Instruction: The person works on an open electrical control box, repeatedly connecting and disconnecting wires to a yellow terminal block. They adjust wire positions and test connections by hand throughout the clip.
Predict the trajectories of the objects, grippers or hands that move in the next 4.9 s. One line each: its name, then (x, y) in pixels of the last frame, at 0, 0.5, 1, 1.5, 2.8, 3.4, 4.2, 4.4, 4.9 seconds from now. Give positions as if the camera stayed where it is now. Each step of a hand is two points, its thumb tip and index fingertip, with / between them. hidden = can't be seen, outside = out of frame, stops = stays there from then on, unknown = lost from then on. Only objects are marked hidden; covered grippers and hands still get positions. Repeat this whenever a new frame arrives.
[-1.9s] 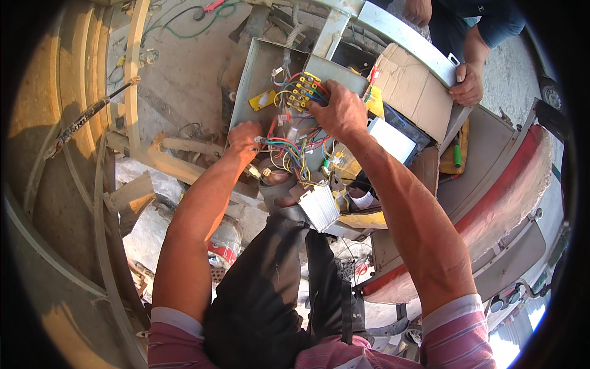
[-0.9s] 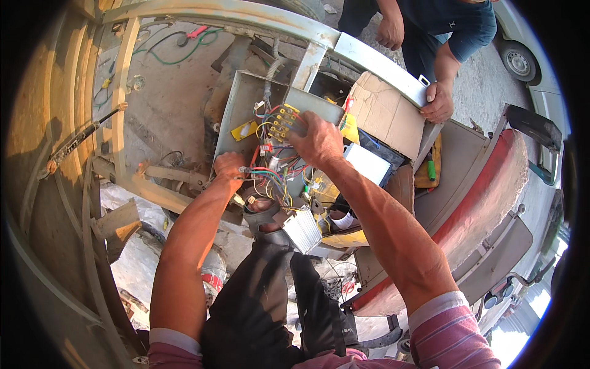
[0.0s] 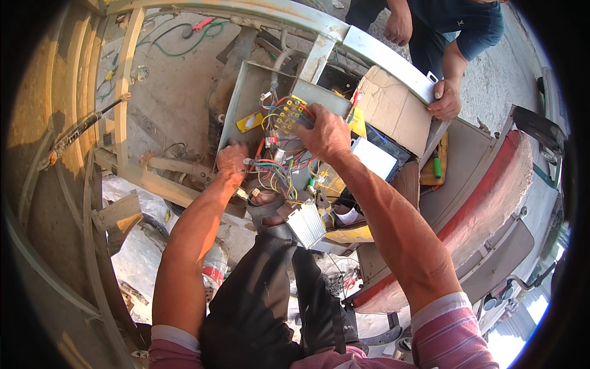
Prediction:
left hand: (242, 157)/(239, 153) (243, 155)/(241, 148) (231, 144)/(226, 142) (282, 124)/(278, 118) (285, 123)/(282, 119) (289, 124)/(283, 121) (287, 123)/(282, 121) (291, 122)/(285, 121) (285, 122)/(281, 120)

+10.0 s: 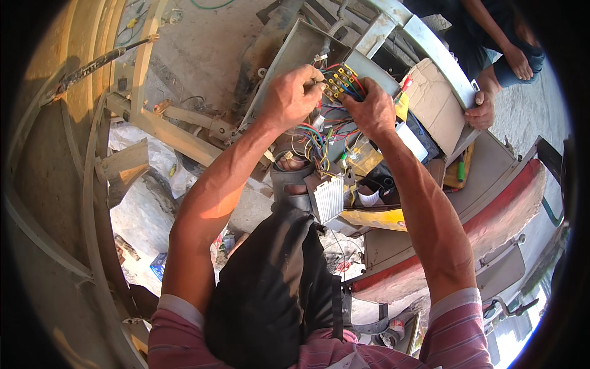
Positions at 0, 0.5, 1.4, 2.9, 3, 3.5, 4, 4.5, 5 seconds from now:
left hand: (320, 85)/(318, 78) (270, 116)/(268, 111) (246, 119)/(249, 115) (465, 127)/(444, 86) (483, 165)/(466, 119) (441, 204)/(436, 163) (434, 184)/(423, 146) (428, 182)/(414, 143) (296, 157)/(285, 112)
right hand: (342, 97)/(356, 86) (345, 96)/(358, 87) (367, 94)/(378, 77) (444, 240)/(461, 234) (444, 240)/(462, 235) (442, 237)/(460, 231) (443, 235)/(461, 230) (446, 240)/(462, 233) (446, 243)/(460, 235)

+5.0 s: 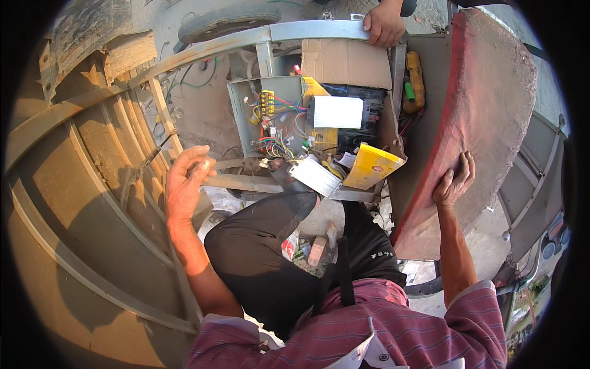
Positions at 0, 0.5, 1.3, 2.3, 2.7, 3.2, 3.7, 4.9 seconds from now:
ribbed silver controller box: (315, 176) (315, 176) (315, 176) (315, 176) (315, 176) (315, 176) (315, 176) (306, 184)
left hand: (206, 163)/(207, 150) (205, 183)/(210, 168) (315, 244)/(316, 244) (296, 181)/(296, 179) (256, 196)/(257, 191) (249, 188)/(250, 182) (239, 165)/(241, 159) (301, 178)/(296, 168)
right hand: (451, 169)/(464, 153) (456, 169)/(470, 153) (470, 160)/(484, 147) (480, 160)/(496, 146) (476, 163)/(491, 150) (470, 172)/(485, 155) (456, 169)/(470, 152) (455, 165)/(468, 148)

